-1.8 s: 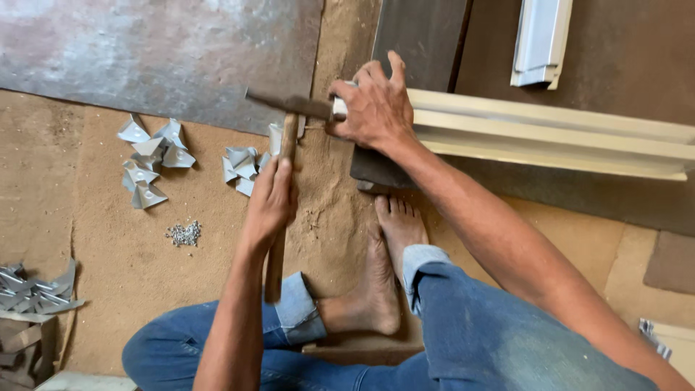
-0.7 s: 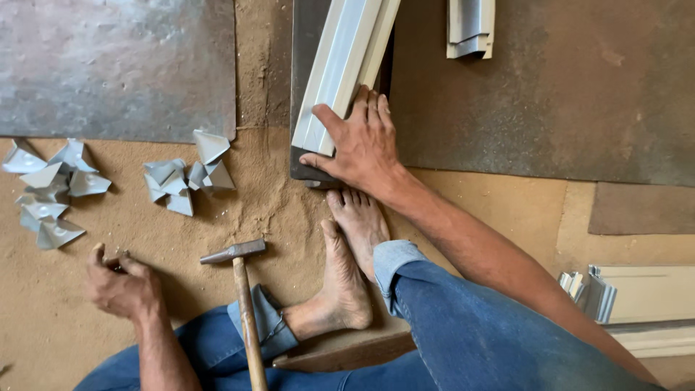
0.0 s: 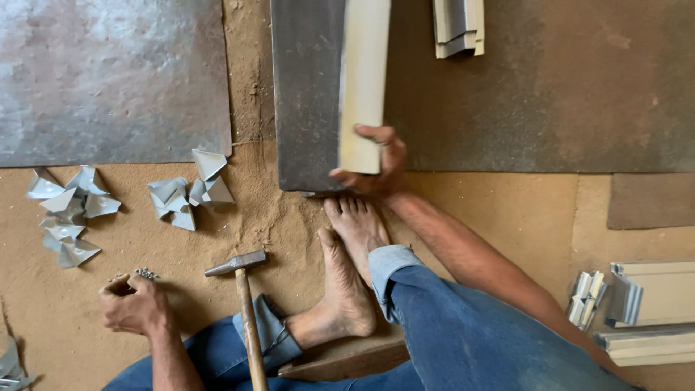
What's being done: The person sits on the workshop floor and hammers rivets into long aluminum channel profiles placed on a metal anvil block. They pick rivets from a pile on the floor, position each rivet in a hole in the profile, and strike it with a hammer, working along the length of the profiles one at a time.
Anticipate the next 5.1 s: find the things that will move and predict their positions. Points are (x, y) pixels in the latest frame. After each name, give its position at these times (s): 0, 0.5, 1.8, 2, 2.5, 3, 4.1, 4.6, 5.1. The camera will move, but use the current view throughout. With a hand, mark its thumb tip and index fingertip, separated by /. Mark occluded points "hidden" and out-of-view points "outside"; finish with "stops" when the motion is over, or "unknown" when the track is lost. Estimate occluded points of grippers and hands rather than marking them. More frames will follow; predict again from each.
wooden-handled hammer: (247, 304) (247, 304) (310, 262) (313, 251) outside (323, 271) (266, 306) stops
long cream aluminum channel profile: (365, 81) (386, 113) (351, 126) (350, 133) (348, 135) (345, 132) (331, 107) (331, 112) (332, 44)
left hand: (129, 284)/(126, 282) (337, 208)/(334, 202) (313, 291)/(297, 281) (312, 280)/(294, 280) (309, 388)/(291, 356) (318, 253)/(310, 254) (148, 291)/(136, 291) (235, 256)/(216, 248) (296, 183)/(291, 181)
right hand: (335, 176)/(360, 128) (369, 189)/(389, 143) (328, 200)/(346, 162) (324, 197)/(344, 160) (330, 200)/(337, 153) (330, 199)/(334, 153) (329, 176)/(330, 139) (329, 181)/(330, 145) (347, 155)/(334, 135)

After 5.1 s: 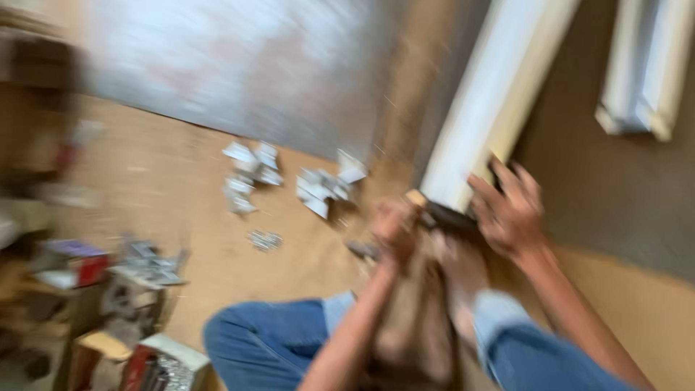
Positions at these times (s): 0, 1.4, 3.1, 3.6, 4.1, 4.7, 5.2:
wooden-handled hammer: (364, 253) (364, 253) hidden (379, 259) (390, 286) (391, 254) (388, 252)
long cream aluminum channel profile: (497, 98) (426, 99) hidden (431, 140) (427, 148) (431, 139) (430, 138)
left hand: (419, 208)/(416, 205) (399, 203)/(385, 178) unknown
right hand: (476, 198)/(471, 177) (436, 114)/(436, 126) unknown

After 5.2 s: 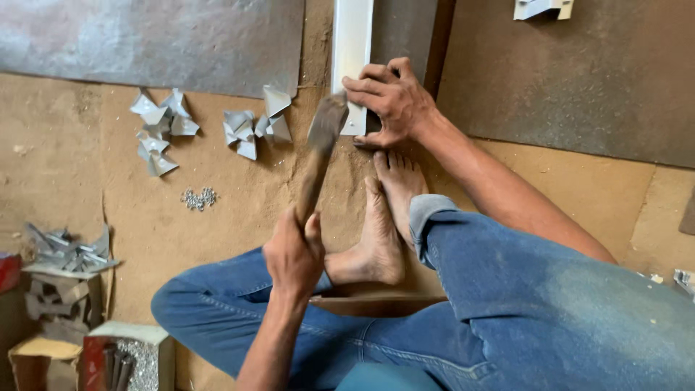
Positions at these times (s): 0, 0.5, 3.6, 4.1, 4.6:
long cream aluminum channel profile: (352, 56) (352, 57) outside outside outside
left hand: (313, 206)/(296, 201) (326, 195)/(316, 195) unknown
right hand: (358, 142)/(346, 93) (359, 142)/(343, 87) (348, 49)/(380, 18) (353, 27)/(382, 9) (365, 23)/outside

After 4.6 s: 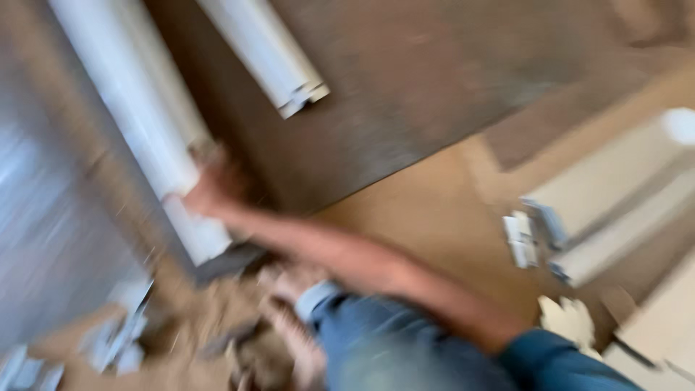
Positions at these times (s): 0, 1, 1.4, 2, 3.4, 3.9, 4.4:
wooden-handled hammer: hidden (187, 277) (203, 308) (186, 299) hidden outside outside
long cream aluminum channel profile: (141, 114) (189, 180) (188, 181) (189, 173) (611, 192) (541, 192) (541, 192)
left hand: (245, 359)/(236, 355) (218, 276)/(200, 290) (225, 285)/(211, 286) (206, 301)/(196, 297) (239, 365)/(237, 361) outside outside/(242, 390)
right hand: (176, 185)/(203, 142) (180, 167)/(204, 119) (177, 169)/(202, 124) (182, 176)/(210, 125) (558, 199)/(603, 204) (286, 73)/(310, 45) (274, 70)/(292, 53)

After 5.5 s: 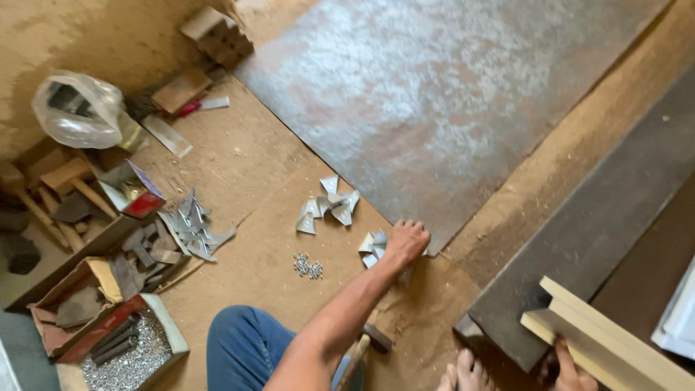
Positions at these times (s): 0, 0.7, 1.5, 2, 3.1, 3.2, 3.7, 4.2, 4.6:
wooden-handled hammer: (356, 356) (356, 356) (356, 356) (356, 356) (356, 356) (356, 356) (352, 374) (441, 276) (439, 276)
long cream aluminum channel profile: (624, 350) outside outside outside (615, 372) (617, 371) (616, 374) stops
small folded metal corner bracket: hidden (513, 360) (491, 385) (480, 363) (472, 285) (469, 284) (463, 268) stops
left hand: (423, 237)/(427, 233) (518, 389)/(520, 338) outside/(518, 363) (491, 388)/(492, 345) (457, 300)/(469, 271) (454, 292)/(463, 271) (354, 378)/(350, 349) (424, 288)/(420, 266) (422, 287)/(417, 273)
right hand: (556, 340)/(562, 339) (512, 362)/(498, 353) (499, 382)/(484, 374) (520, 369)/(509, 371) (461, 313)/(483, 273) (452, 305)/(470, 268) (446, 277)/(469, 257) stops

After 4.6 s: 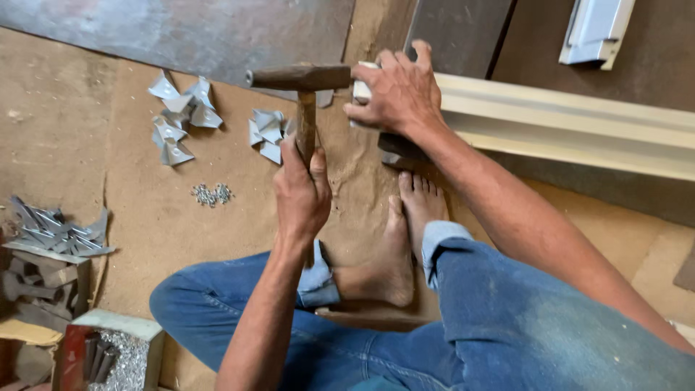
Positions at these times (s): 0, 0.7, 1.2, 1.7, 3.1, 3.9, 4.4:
wooden-handled hammer: (306, 130) (313, 133) (317, 126) (294, 128) (315, 256) (315, 256) (324, 271)
long cream aluminum channel profile: (532, 119) (542, 122) (530, 124) (531, 122) (428, 75) (494, 118) (479, 124)
left hand: (318, 144)/(307, 131) (320, 142)/(311, 126) (322, 141)/(298, 103) (308, 131)/(311, 119) (290, 195)/(291, 194) (405, 184)/(400, 163) (329, 286)/(325, 259)
right hand: (347, 109)/(355, 76) (352, 111)/(360, 77) (354, 108)/(366, 85) (351, 110)/(360, 78) (386, 117)/(415, 77) (439, 163)/(471, 132) (408, 172)/(443, 143)

